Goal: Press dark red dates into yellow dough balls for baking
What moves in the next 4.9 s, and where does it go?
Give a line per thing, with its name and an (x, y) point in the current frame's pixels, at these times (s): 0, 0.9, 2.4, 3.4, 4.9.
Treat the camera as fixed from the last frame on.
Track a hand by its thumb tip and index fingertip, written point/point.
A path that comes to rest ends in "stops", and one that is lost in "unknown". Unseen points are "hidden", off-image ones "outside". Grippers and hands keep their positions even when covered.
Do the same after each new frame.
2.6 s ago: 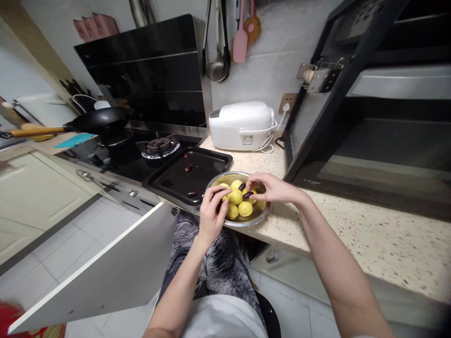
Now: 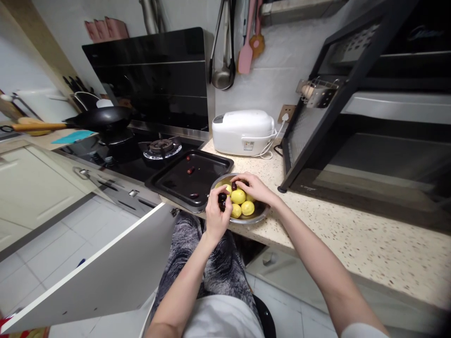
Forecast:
dark red date: hidden hidden (225, 198) (241, 199) hidden
right hand: (236, 182)/(230, 184) (255, 205)/(261, 203) (232, 205)/(226, 202) (243, 200)/(240, 194) (235, 202)/(228, 197)

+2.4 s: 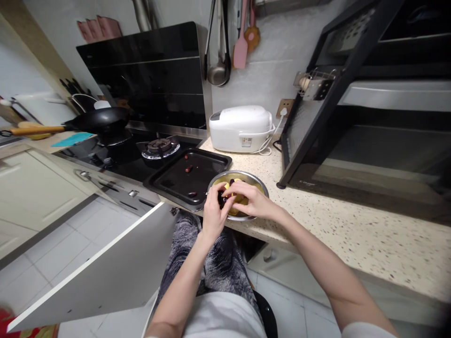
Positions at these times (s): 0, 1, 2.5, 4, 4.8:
dark red date: (222, 195) (238, 196) hidden (229, 199) (229, 199)
dark red date: hidden hidden (225, 197) (225, 186) (225, 188)
left hand: (232, 196)/(227, 185) (221, 194)/(226, 186) (229, 198)/(226, 190) (223, 188)/(225, 186) (193, 187)/(198, 182)
right hand: (229, 203)/(223, 200) (240, 197)/(238, 192) (232, 199)/(225, 194) (237, 190)/(231, 193) (240, 184)/(234, 188)

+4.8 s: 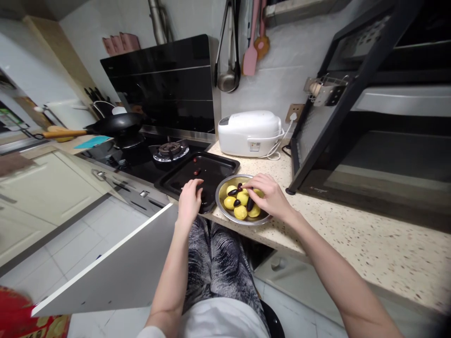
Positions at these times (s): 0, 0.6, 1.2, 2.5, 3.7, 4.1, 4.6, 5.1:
dark red date: (201, 196) (201, 196) (201, 196) (201, 196) (201, 196) (250, 216) (249, 215) (249, 212)
dark red date: (197, 173) hidden hidden hidden (223, 196) (219, 203) (222, 207) (224, 208)
left hand: (201, 189)/(206, 185) (196, 175)/(198, 171) (202, 173)/(201, 168) (204, 158)/(203, 155) (232, 195)/(233, 185) (227, 202)/(228, 192) (230, 206)/(231, 196) (232, 207)/(234, 197)
right hand: (248, 189)/(242, 192) (249, 189)/(242, 191) (247, 190)/(241, 192) (249, 187)/(243, 189) (253, 180)/(253, 181) (249, 213)/(246, 211) (251, 218)/(245, 219) (249, 218)/(247, 216)

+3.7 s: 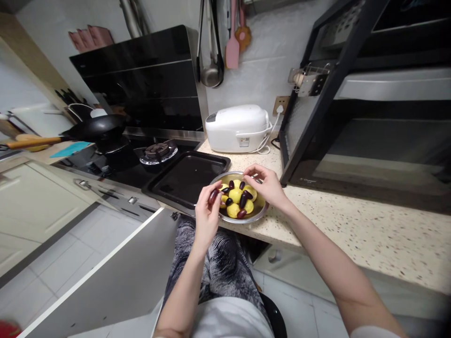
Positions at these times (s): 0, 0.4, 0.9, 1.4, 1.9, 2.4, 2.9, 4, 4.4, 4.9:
dark red date: (213, 196) (209, 205) (213, 208) (215, 209) (220, 213) (220, 214) (222, 204) (235, 201) stops
dark red date: hidden hidden hidden hidden hidden hidden hidden (209, 203) (214, 196) (221, 195)
left hand: (223, 194)/(223, 184) (219, 201)/(219, 192) (221, 205)/(223, 195) (223, 207)/(225, 196) (225, 210)/(233, 202) (225, 210)/(233, 203) (227, 206)/(220, 190) (216, 204)/(203, 190) (217, 198)/(208, 185) (225, 194)/(229, 190)
right hand: (244, 177)/(244, 178) (242, 210)/(238, 209) (244, 215)/(238, 217) (242, 215)/(240, 214) (241, 183)/(236, 183) (242, 184)/(233, 184) (232, 201)/(225, 200) (237, 201)/(230, 202) (240, 185)/(235, 188) (242, 181)/(238, 185)

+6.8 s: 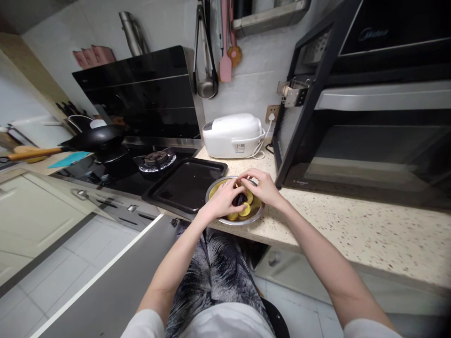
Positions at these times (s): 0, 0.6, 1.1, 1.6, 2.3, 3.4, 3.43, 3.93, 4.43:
left hand: (246, 206)/(247, 196) (246, 202)/(246, 194) (239, 181)/(233, 181) (196, 179)/(192, 179) (179, 190)/(177, 191) (187, 195)/(187, 191) stops
right hand: (243, 180)/(238, 182) (243, 180)/(238, 183) (241, 180)/(236, 178) (229, 205)/(222, 190) (222, 209)/(218, 198) (223, 200)/(226, 202) (223, 200)/(227, 202) (193, 174)/(198, 176) (163, 186)/(167, 183)

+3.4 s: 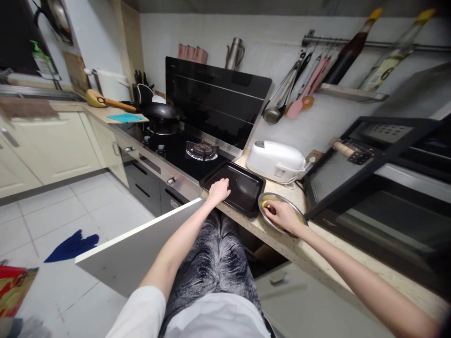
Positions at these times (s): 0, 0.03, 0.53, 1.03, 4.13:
steel bowl: (282, 214) (282, 214) (282, 214) (282, 214) (251, 174)
pile of yellow dough balls: (271, 208) (271, 208) (271, 208) hidden (246, 192)
left hand: (229, 191)/(229, 188) (229, 191)/(229, 188) (229, 191)/(229, 188) (229, 189)/(231, 189) (253, 178)/(249, 175)
right hand: (265, 209)/(264, 212) (265, 209)/(264, 212) (243, 176)/(244, 180) (209, 175)/(211, 173) (252, 176)/(247, 165)

